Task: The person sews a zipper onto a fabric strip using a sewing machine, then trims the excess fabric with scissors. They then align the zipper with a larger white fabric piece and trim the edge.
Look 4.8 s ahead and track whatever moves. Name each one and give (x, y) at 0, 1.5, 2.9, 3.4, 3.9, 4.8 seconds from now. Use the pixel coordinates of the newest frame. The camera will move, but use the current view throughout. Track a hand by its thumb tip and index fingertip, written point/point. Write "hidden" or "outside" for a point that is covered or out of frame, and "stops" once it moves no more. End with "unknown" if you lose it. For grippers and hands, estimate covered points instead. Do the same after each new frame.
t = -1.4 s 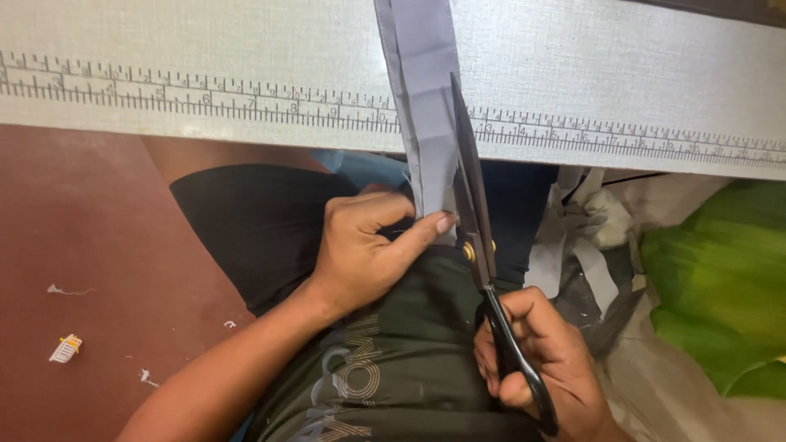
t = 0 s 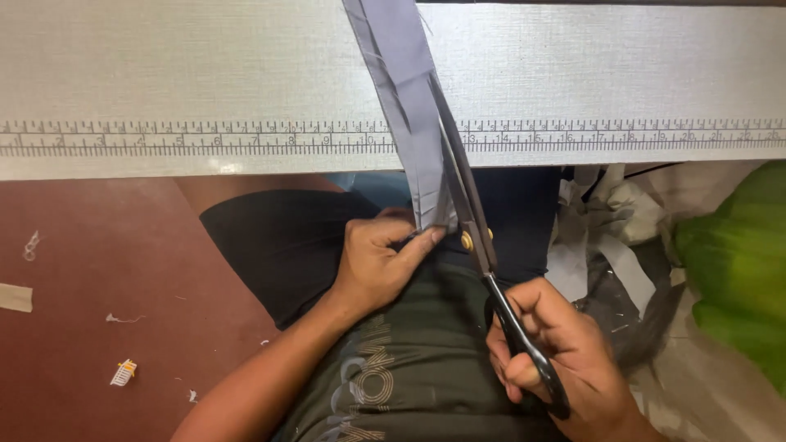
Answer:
black tailor's scissors: (479, 241) (481, 232) (479, 229) (473, 220) (475, 235) (472, 237)
grey fabric strip with red stripes: (418, 141) (427, 171) (425, 174) (423, 170) (422, 183) (420, 187)
left hand: (439, 230)/(392, 258) (444, 232)/(390, 263) (441, 247)/(390, 270) (438, 230)/(393, 267) (443, 249)/(383, 262) (431, 246)/(383, 275)
right hand: (509, 361)/(503, 337) (514, 354)/(507, 327) (504, 347)/(509, 326) (498, 339)/(507, 319) (509, 351)/(506, 329) (510, 356)/(505, 329)

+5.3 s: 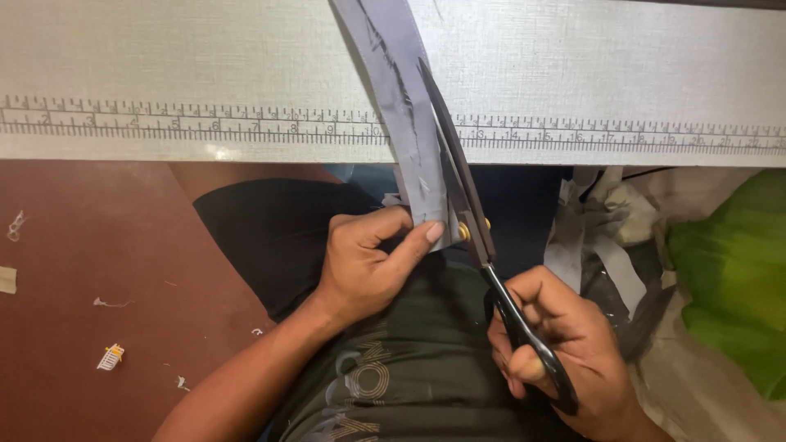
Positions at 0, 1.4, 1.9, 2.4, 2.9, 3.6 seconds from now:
black tailor's scissors: (476, 230) (472, 208) (675, 134) (729, 85) outside outside
grey fabric strip with red stripes: (420, 190) (420, 191) (433, 205) (391, 241) (415, 230) (341, 358)
left hand: (435, 225)/(394, 260) (437, 247)/(394, 275) (446, 269)/(398, 272) (425, 274)/(435, 260) (415, 273)/(442, 233) outside/(176, 292)
right hand: (514, 355)/(506, 332) (500, 324)/(506, 303) (643, 252)/(676, 231) (696, 106)/(715, 56) (460, 254)/(467, 261) (375, 337)/(346, 303)

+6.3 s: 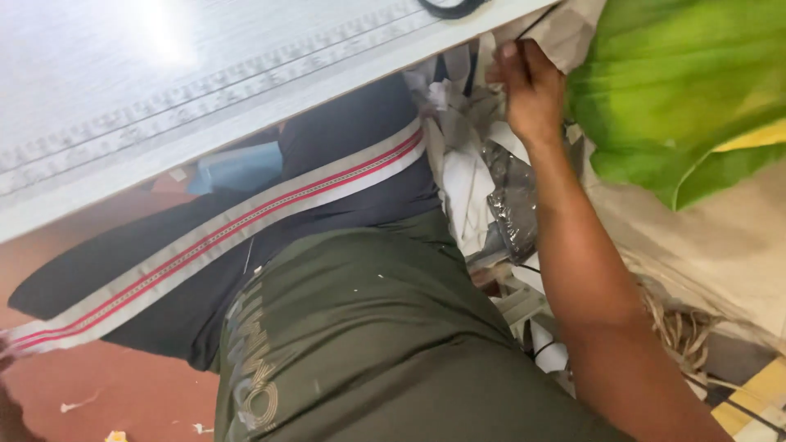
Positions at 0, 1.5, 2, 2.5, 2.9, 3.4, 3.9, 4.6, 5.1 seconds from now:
grey fabric strip with red stripes: hidden (247, 222) (247, 222) (247, 222) (247, 222) (247, 222) (247, 222) (247, 222) (278, 211)
large white fabric piece: (559, 31) outside (306, 237) hidden hidden hidden hidden outside outside

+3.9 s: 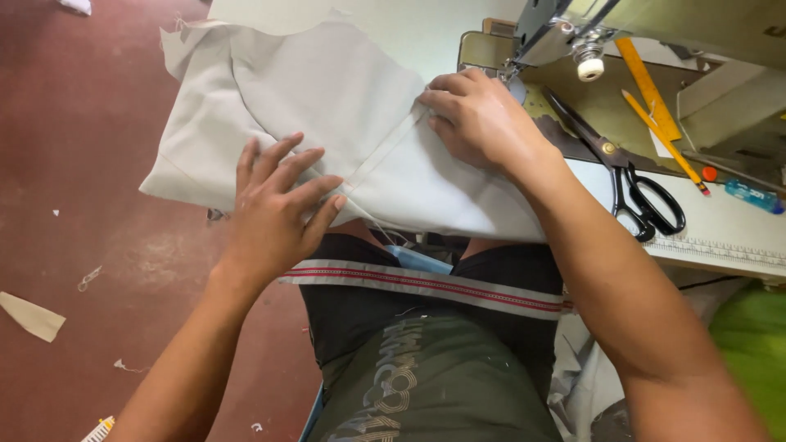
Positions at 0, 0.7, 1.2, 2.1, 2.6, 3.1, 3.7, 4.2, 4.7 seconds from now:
grey fabric strip with red stripes: (420, 284) (420, 284) (444, 287) (503, 376) (472, 302) (443, 299) (390, 232) (415, 297) (520, 373)
large white fabric piece: (344, 135) (367, 143) (359, 133) stops
left hand: (344, 196)/(337, 186) (335, 163)/(323, 105) (360, 300)/(375, 293) (375, 431)/(361, 399) (273, 350)/(267, 338) (245, 329)/(230, 322) (216, 240)/(208, 239) (264, 316)/(257, 320) (450, 386)/(462, 363)
right hand: (435, 120)/(420, 97) (449, 135)/(449, 115) (431, 292)/(430, 265) unknown

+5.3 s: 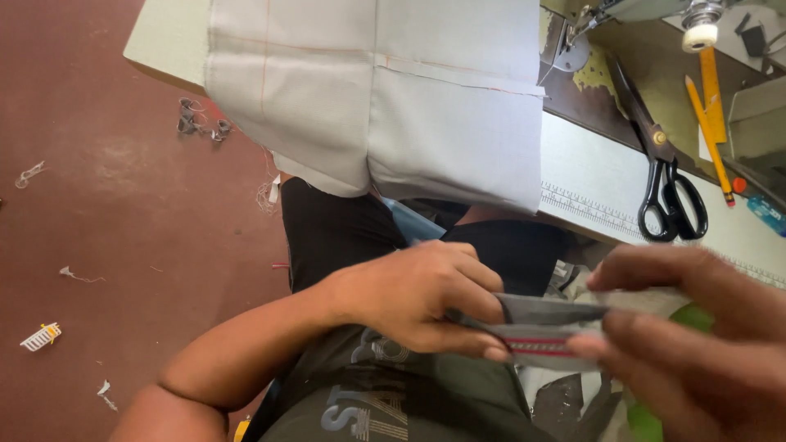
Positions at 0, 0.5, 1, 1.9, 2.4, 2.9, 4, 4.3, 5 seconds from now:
grey fabric strip with red stripes: (553, 334) (477, 242) (402, 127) (405, 96) (382, 120) (351, 114) (361, 110) (380, 91) (377, 94)
left hand: (494, 356)/(482, 337) (311, 259)/(297, 245) (250, 108)/(225, 103) (222, 37)/outside (203, 57)/(176, 20) unknown
right hand: (588, 342)/(627, 349) (664, 238)/(678, 235) (566, 127)/(574, 110) unknown

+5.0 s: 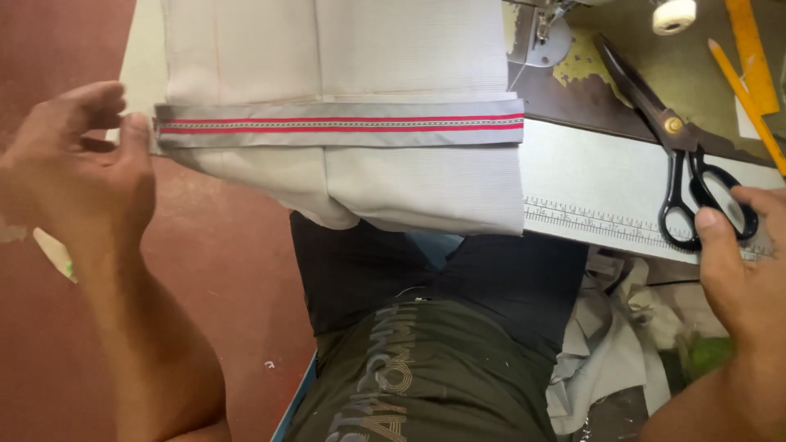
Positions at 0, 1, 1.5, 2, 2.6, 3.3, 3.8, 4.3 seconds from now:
black tailor's scissors: (674, 128) (674, 128) (679, 131) (684, 134) (648, 202) (526, 260) (532, 248) (530, 245)
grey fabric strip with red stripes: (340, 124) (344, 126) (360, 122) (360, 123) (358, 124) (364, 123) (352, 123) (354, 126)
left hand: (130, 115)/(115, 85) (160, 130)/(150, 111) (145, 122)/(137, 112) (176, 117)/(163, 125) (169, 121)/(163, 132) (167, 115)/(165, 128) (165, 114)/(157, 124) (151, 117)/(146, 130)

